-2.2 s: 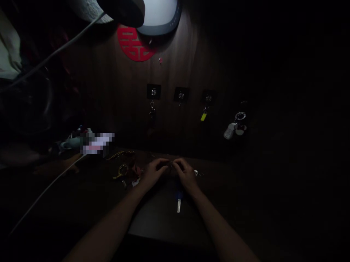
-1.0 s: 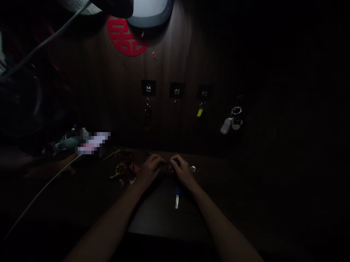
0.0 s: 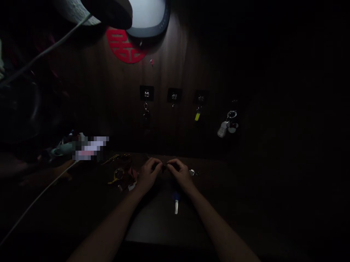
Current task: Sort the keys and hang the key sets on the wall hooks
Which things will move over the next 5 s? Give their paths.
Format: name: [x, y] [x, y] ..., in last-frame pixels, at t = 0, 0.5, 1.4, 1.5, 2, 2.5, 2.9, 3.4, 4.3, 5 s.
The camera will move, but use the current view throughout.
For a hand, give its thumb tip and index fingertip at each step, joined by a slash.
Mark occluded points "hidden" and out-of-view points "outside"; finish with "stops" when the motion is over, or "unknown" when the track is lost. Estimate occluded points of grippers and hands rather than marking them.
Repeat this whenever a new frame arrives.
small dark key set: [165, 167] [174, 163] [199, 114] stops
key set with black fob: hidden hidden hidden hidden hidden hidden hidden [151, 167] [162, 171] [162, 171]
left hand: [161, 164]/[162, 166] [159, 163]/[162, 161] [161, 176]/[164, 175] [161, 176]/[164, 175] [161, 176]/[164, 175] [151, 166]/[153, 161] [152, 168]/[148, 157] [155, 168]/[151, 155] [163, 168]/[161, 158] [158, 166]/[155, 158]
right hand: [168, 165]/[167, 164] [176, 159]/[176, 161] [200, 112]/[199, 114] [199, 114]/[199, 115] [196, 137]/[195, 138] [186, 158]/[186, 161] [184, 159]/[185, 162] [182, 161]/[182, 164] [174, 165]/[172, 166] [161, 177]/[161, 169]

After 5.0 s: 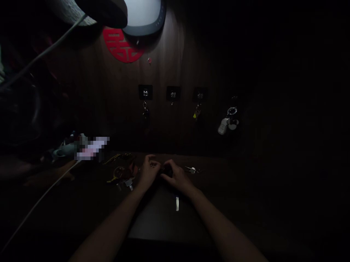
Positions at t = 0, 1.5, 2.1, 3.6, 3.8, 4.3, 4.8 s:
key set with black fob: [162, 169] [168, 165] [174, 164] [200, 111] [200, 112] [199, 116] [198, 115]
left hand: [159, 165]/[155, 157] [165, 164]/[167, 161] [170, 169]/[172, 170] [169, 170]/[172, 171] [169, 170]/[171, 172] [169, 170]/[171, 171] [163, 165]/[166, 164]
right hand: [162, 176]/[162, 167] [171, 162]/[170, 162] [176, 158]/[176, 158] [203, 104]/[204, 106] [204, 106]/[203, 107] [202, 112]/[201, 114] [191, 146]/[191, 144]

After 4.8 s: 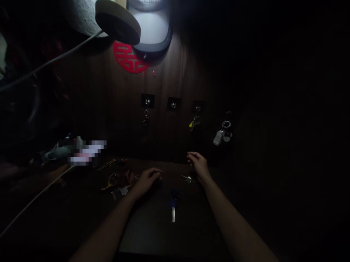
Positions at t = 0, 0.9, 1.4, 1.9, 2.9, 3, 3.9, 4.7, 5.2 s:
small silver keys on a ring: [189, 179] [185, 177] [168, 178] [168, 181] [164, 175] stops
left hand: [161, 173]/[163, 172] [158, 171]/[160, 172] [166, 182]/[168, 174] [165, 180]/[168, 179] [163, 173]/[164, 173] [163, 173]/[164, 173] [161, 173]/[161, 174] [160, 171]/[160, 174] [164, 176]/[163, 169]
right hand: [189, 155]/[188, 153] [187, 178]/[187, 180] [170, 173]/[171, 175] [169, 171]/[170, 174] [167, 175]/[167, 174] [168, 173]/[168, 173] [168, 172]/[166, 170] [170, 172]/[169, 173] [168, 175]/[167, 176]

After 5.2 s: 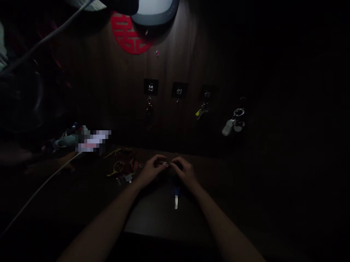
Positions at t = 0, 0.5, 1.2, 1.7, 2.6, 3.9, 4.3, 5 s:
small silver keys on a ring: [168, 164] [170, 164] [191, 149] [207, 116] [203, 112] stops
bunch of silver keys: [150, 162] [150, 162] [150, 162] [150, 162] [150, 162] [155, 167] [155, 166] [159, 165]
left hand: [167, 165]/[167, 159] [166, 163]/[167, 162] [165, 171]/[168, 170] [166, 171]/[168, 171] [165, 171]/[168, 170] [149, 164]/[153, 163] [157, 159]/[158, 162] [159, 156]/[159, 160]
right hand: [171, 164]/[171, 165] [174, 161]/[173, 162] [193, 145]/[193, 147] [211, 109]/[211, 111] [198, 121]/[201, 120] [180, 161]/[179, 161] [177, 163]/[174, 162] [162, 172]/[164, 169]

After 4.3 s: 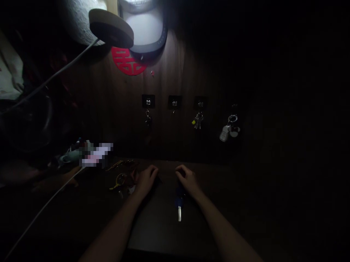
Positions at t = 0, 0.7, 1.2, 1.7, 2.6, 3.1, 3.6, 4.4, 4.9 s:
bunch of silver keys: [157, 177] [161, 175] [164, 174] [169, 169] [169, 172] [170, 172] [174, 167] [210, 125] [203, 118]
left hand: [158, 169]/[159, 172] [159, 166]/[160, 170] [160, 167]/[162, 172] [165, 174]/[167, 165] [167, 175]/[169, 169] [169, 177]/[171, 172] [168, 175]/[171, 175] [167, 177]/[170, 179] [168, 177]/[170, 179]
right hand: [177, 172]/[175, 171] [163, 182]/[166, 179] [170, 172]/[168, 172] [175, 167]/[175, 168] [171, 171]/[171, 172] [172, 169]/[172, 171] [178, 165]/[178, 167] [212, 116]/[213, 117] [203, 111]/[203, 112]

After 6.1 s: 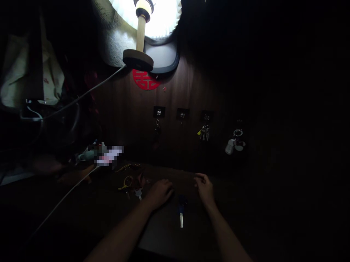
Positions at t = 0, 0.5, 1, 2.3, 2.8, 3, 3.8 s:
blue-headed key: [182, 213] [182, 213] [182, 213] [182, 213] [182, 213] [182, 213] [178, 195]
key set with brown strap: [139, 186] [139, 186] hidden [152, 190] [157, 191] [157, 190] [170, 190]
left hand: [172, 191]/[173, 192] [169, 194]/[170, 195] [154, 191]/[157, 184] [147, 177]/[150, 174] [155, 176]/[155, 177] [150, 170]/[151, 170] [169, 189]/[171, 186]
right hand: [196, 176]/[195, 174] [191, 181]/[189, 179] [190, 182]/[188, 180] [189, 182]/[186, 181] [186, 184]/[186, 185] [182, 193]/[187, 197] [182, 187]/[181, 188]

